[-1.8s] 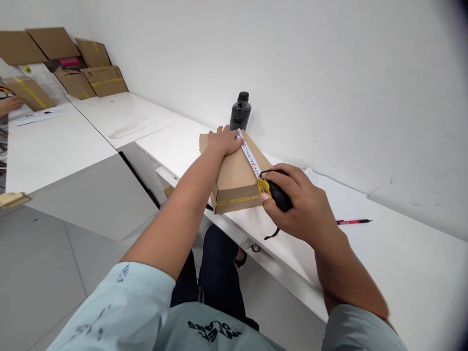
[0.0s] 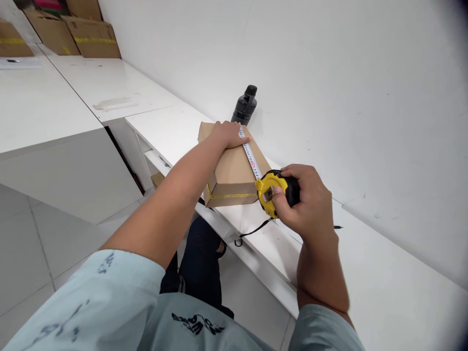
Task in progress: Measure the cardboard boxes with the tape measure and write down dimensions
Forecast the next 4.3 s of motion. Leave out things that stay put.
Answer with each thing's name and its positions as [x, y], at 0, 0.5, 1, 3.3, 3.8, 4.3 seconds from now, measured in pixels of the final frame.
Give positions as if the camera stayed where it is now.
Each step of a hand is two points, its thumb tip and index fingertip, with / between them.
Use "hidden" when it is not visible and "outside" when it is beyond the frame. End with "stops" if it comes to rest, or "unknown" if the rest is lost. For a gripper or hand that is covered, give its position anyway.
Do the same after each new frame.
small cardboard box with yellow tape: [231, 168] [231, 168] [231, 168] [219, 176] stops
left hand: [253, 139]/[239, 132] [253, 139]/[238, 131] [253, 133]/[240, 130] [223, 126]/[206, 112] [216, 132]/[210, 141] [214, 132]/[207, 140]

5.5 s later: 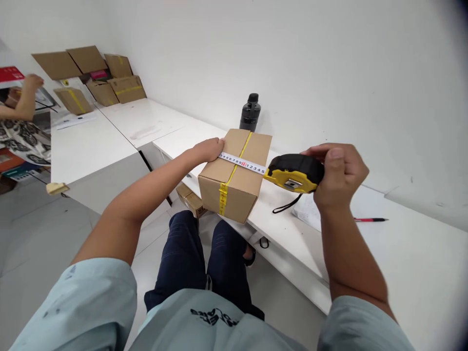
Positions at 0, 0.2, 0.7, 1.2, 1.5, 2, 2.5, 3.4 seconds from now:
small cardboard box with yellow tape: [235, 174] [235, 174] [236, 174] [233, 170] [229, 168] [230, 159] [233, 156] [234, 155]
yellow and black tape measure: [295, 174] [285, 183] [279, 188] [288, 188] [279, 187] [263, 181] [255, 174] [258, 174]
red and black pen: [369, 219] [369, 219] [369, 219] [369, 219] [350, 213] [366, 203] [342, 213] [345, 206]
left hand: [224, 138]/[221, 147] [224, 138]/[221, 147] [224, 138]/[221, 148] [222, 137]/[221, 147] [223, 134]/[220, 147] [229, 127]/[225, 135] [237, 120]/[227, 127] [240, 121]/[225, 130]
right hand: [332, 150]/[309, 153] [300, 172]/[286, 175] [282, 187]/[276, 187] [397, 182]/[392, 159] [360, 214]/[361, 205] [351, 191]/[351, 196] [323, 191]/[319, 200] [319, 197]/[326, 211]

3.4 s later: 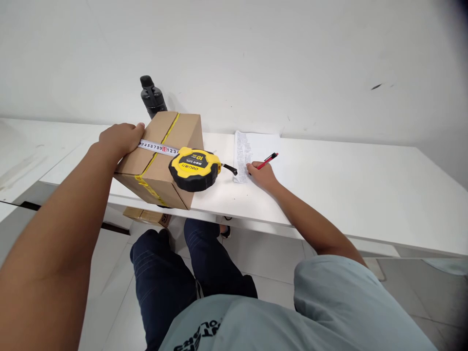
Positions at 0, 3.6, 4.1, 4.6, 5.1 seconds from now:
small cardboard box with yellow tape: [161, 161] hidden [172, 167] stops
yellow and black tape measure: [195, 169] hidden [209, 168] [218, 164] [207, 150]
red and black pen: [264, 163] [264, 159] [259, 175] [228, 176] [228, 176]
right hand: [247, 165]/[255, 173] [252, 167]/[261, 172] [251, 166]/[253, 169] [237, 175]/[243, 150] [203, 154]/[208, 129]

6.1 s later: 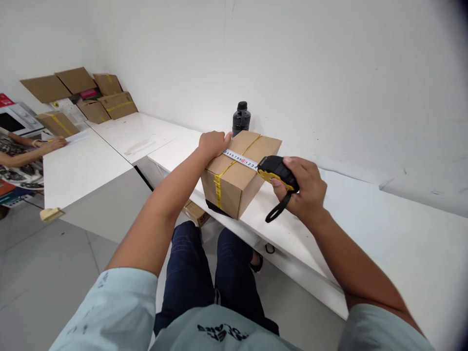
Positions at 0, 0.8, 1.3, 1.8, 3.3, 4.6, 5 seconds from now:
small cardboard box with yellow tape: [238, 173] [251, 179] [294, 205] hidden [249, 182] stops
yellow and black tape measure: [279, 174] [369, 151] [365, 156] [371, 169] [327, 180] stops
left hand: [233, 134]/[224, 143] [281, 151]/[266, 138] [315, 152]/[281, 152] unknown
right hand: [272, 180]/[282, 160] [370, 143]/[382, 125] [355, 150]/[366, 132] [360, 163]/[374, 144] [323, 178]/[330, 165] [323, 179]/[330, 165] [327, 175]/[332, 162]

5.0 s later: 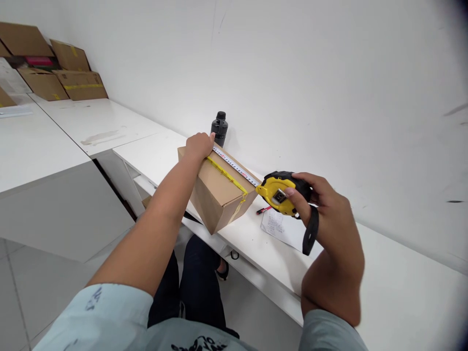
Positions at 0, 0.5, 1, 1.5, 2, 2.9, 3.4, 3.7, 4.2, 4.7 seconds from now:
small cardboard box with yellow tape: [219, 189] [214, 188] [223, 197] [224, 202] [231, 199] stops
yellow and black tape measure: [284, 193] [304, 177] [307, 187] [319, 191] [312, 190] [285, 187] [284, 187] [286, 188] [288, 193] [292, 200]
left hand: [214, 133]/[207, 143] [199, 132]/[196, 144] [187, 170]/[178, 162] [215, 163]/[218, 176] [221, 184]/[227, 190] [221, 188]/[226, 189] [255, 175]/[250, 174] stops
right hand: [286, 190]/[289, 179] [323, 165]/[319, 160] [337, 166]/[323, 170] [340, 173]/[329, 173] [326, 168]/[324, 169] [297, 167]/[286, 173] [298, 164]/[288, 173] [303, 168]/[289, 175] [289, 179]/[297, 186] [283, 201]/[282, 186]

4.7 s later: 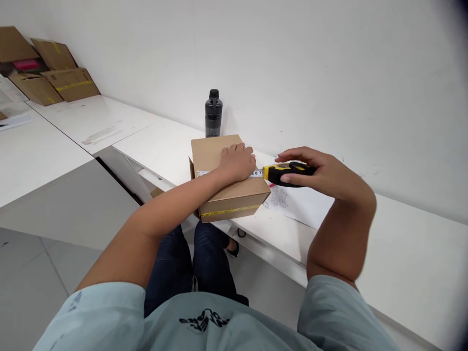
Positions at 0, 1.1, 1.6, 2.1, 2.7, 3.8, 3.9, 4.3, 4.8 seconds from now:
yellow and black tape measure: [288, 174] [291, 175] [290, 173] [292, 163] [292, 163] [295, 172] stops
red and black pen: [271, 185] hidden hidden [321, 190] [314, 205] stops
left hand: [252, 155]/[251, 155] [251, 154]/[252, 155] [252, 152]/[251, 153] [254, 153]/[253, 153] [256, 151]/[255, 150] [256, 152]/[256, 152] [256, 151]/[255, 152] [262, 154]/[256, 152] [264, 152]/[256, 152]
right hand: [278, 176]/[278, 161] [327, 133]/[300, 137] unknown

